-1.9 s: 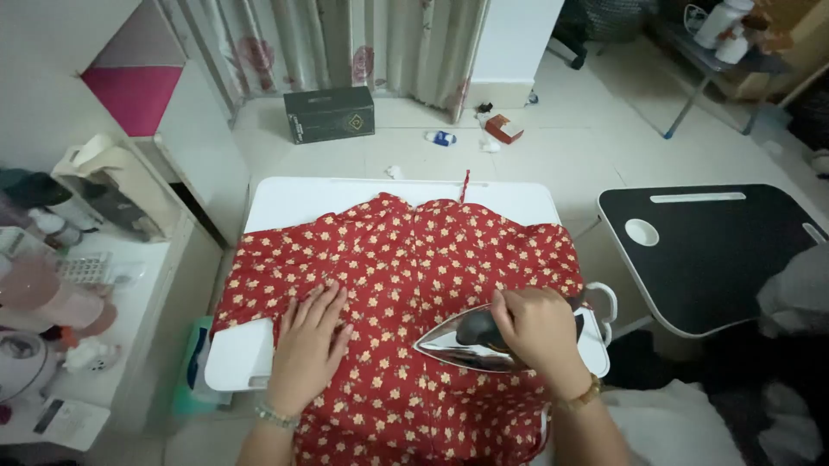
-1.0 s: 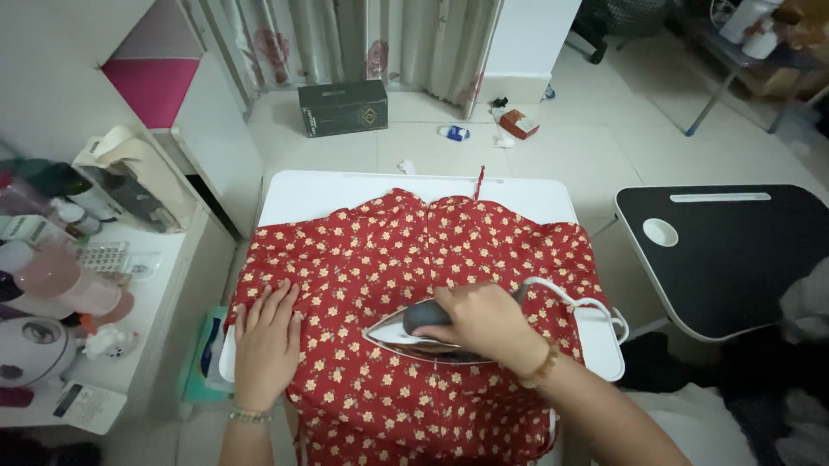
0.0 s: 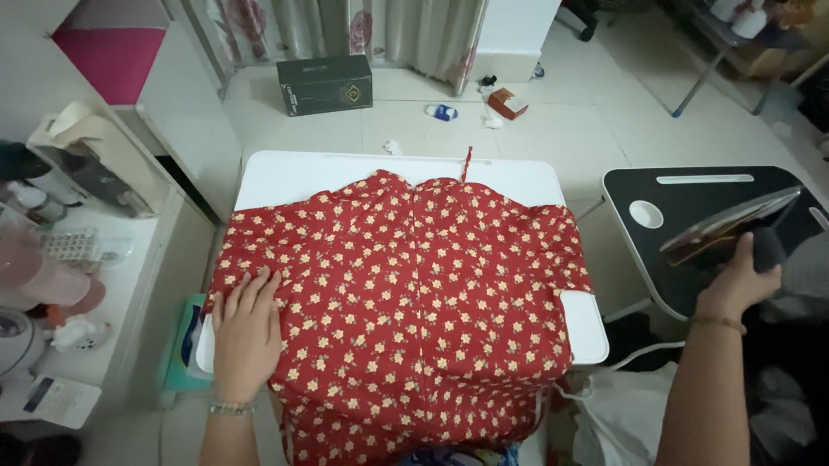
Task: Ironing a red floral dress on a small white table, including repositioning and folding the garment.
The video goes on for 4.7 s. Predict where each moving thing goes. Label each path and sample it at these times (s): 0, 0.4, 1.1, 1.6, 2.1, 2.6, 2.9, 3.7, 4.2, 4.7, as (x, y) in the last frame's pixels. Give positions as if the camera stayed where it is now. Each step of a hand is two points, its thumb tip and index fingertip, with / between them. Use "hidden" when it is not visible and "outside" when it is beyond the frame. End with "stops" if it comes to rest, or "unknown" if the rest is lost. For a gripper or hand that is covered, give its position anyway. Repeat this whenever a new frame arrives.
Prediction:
red floral dress: (412, 306) (412, 306) (412, 306) (412, 306) (392, 297) (429, 302) (485, 312) (493, 315) stops
left hand: (278, 305)/(280, 275) (275, 304)/(277, 276) (283, 303)/(282, 273) (289, 301)/(283, 273) (298, 301)/(290, 270) (349, 300)/(341, 265) (443, 308)/(437, 268) (305, 229)/(291, 214) (299, 190)/(287, 185) (286, 190)/(277, 181)
right hand: (750, 235)/(757, 237) (738, 237)/(745, 238) (624, 289)/(654, 278) (520, 289)/(512, 271) (524, 290)/(535, 272) (584, 299)/(587, 310) (647, 335)/(647, 357) (538, 225)/(544, 224) (400, 280)/(398, 266) (385, 302)/(386, 299)

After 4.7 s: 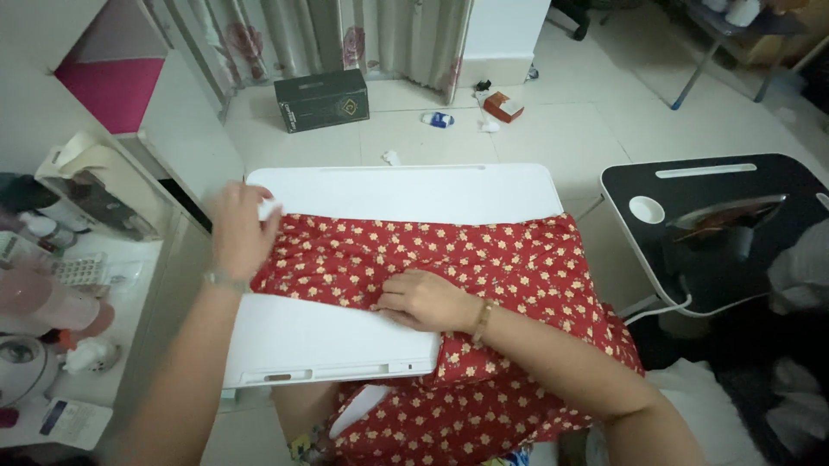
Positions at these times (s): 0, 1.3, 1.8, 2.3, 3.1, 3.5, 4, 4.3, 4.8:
gray and white clothes iron: (719, 229) (719, 229) (719, 229) (719, 229) (716, 229) (714, 209) (520, 256) (522, 257) (590, 259)
left hand: (279, 206)/(270, 197) (327, 311)/(323, 236) stops
right hand: (381, 312)/(384, 309) (399, 316)/(398, 225) (411, 339)/(404, 251) (595, 230)/(654, 202) (693, 268)/(713, 250) (707, 219)/(746, 215) (516, 249)/(510, 229) (518, 236)/(516, 232) (593, 231)/(596, 232)

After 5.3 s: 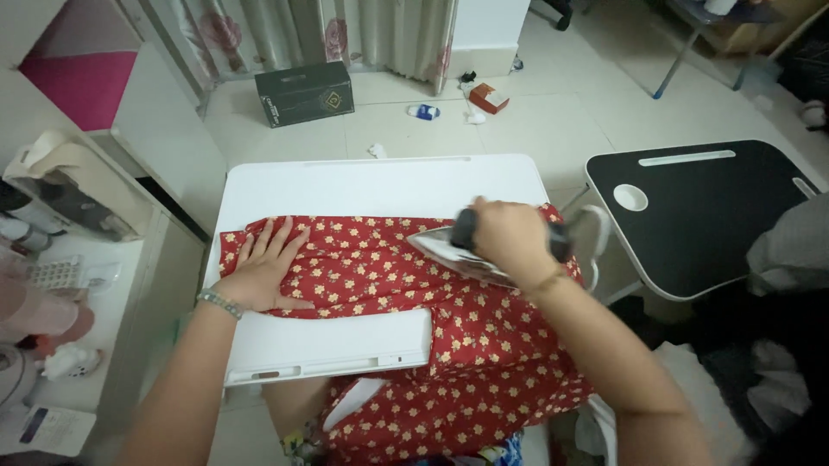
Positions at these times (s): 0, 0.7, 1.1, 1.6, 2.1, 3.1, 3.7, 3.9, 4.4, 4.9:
gray and white clothes iron: (484, 251) (437, 253) (425, 268) (415, 281) (419, 258) (403, 253) (390, 259) (388, 261) (350, 260) (327, 267)
left hand: (313, 314)/(307, 235) (309, 314)/(306, 235) (309, 314)/(304, 235) (311, 315)/(305, 235) (311, 315)/(305, 236) (311, 319)/(302, 235) (311, 314)/(282, 243) (282, 313)/(243, 264) (237, 299)/(209, 290) (229, 301)/(216, 310)
right hand: (484, 222)/(484, 223) (432, 233)/(424, 225) (419, 249)/(410, 245) (403, 257)/(400, 256) (411, 234)/(406, 230) (409, 238)/(407, 226) (392, 237)/(396, 234) (388, 242)/(389, 232) (360, 247)/(356, 229) (330, 246)/(323, 237)

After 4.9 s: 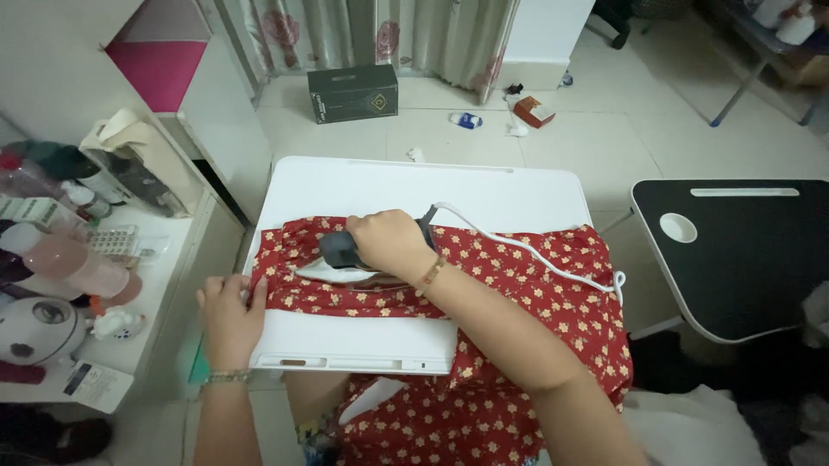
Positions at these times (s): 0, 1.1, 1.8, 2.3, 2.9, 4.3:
gray and white clothes iron: (363, 260) (366, 257) (366, 257) (367, 259) (366, 260) (370, 281)
right hand: (366, 240)/(361, 231) (370, 235)/(369, 228) (370, 232)/(368, 228) (373, 233)/(371, 236) (373, 235)/(373, 238) (374, 264)/(374, 259)

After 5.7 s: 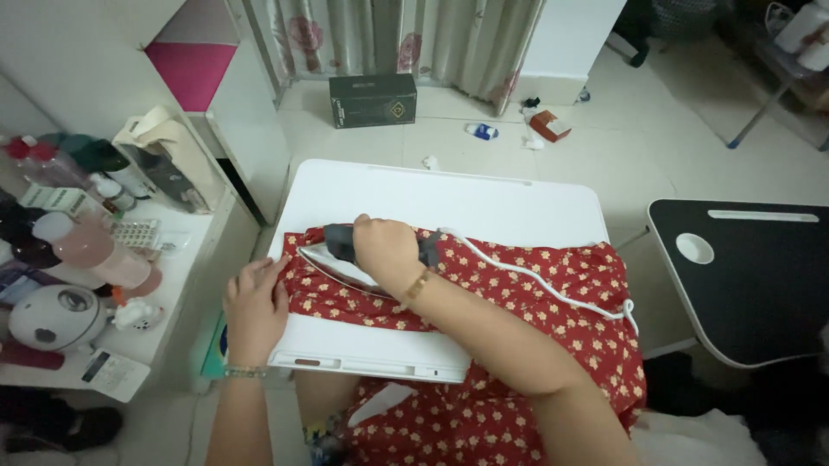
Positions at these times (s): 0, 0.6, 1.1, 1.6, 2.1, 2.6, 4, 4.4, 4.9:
gray and white clothes iron: (363, 261) (429, 275) (372, 252) (442, 261) (481, 249) (473, 270) (429, 286) (417, 292) (390, 288)
right hand: (367, 239)/(371, 240) (441, 250)/(443, 253) (380, 232)/(384, 227) (453, 239)/(455, 237) (488, 233)/(486, 219) (481, 257)/(468, 237) (439, 273)/(432, 257) (425, 275)/(419, 260) (399, 272)/(396, 259)

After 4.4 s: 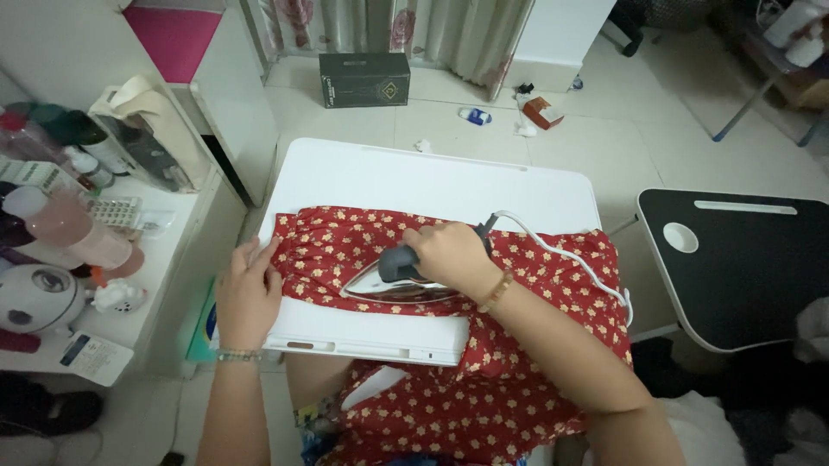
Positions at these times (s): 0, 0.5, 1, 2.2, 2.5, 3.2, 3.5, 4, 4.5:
gray and white clothes iron: (412, 276) (385, 271) (383, 277) (418, 272) (346, 257) (319, 269) (317, 269) (316, 260) (313, 260)
left hand: (274, 269)/(277, 240) (275, 271)/(277, 240) (274, 272)/(278, 240) (274, 270)/(273, 242) (240, 274)/(232, 247) (190, 285)/(180, 268) (207, 321)/(199, 313) (261, 325)/(267, 306) (275, 319)/(277, 306)
right hand: (421, 258)/(414, 243) (394, 255)/(391, 242) (391, 258)/(388, 248) (431, 261)/(424, 246) (360, 239)/(356, 230) (322, 242)/(320, 238) (324, 250)/(314, 238) (321, 234)/(319, 231) (319, 237)/(319, 232)

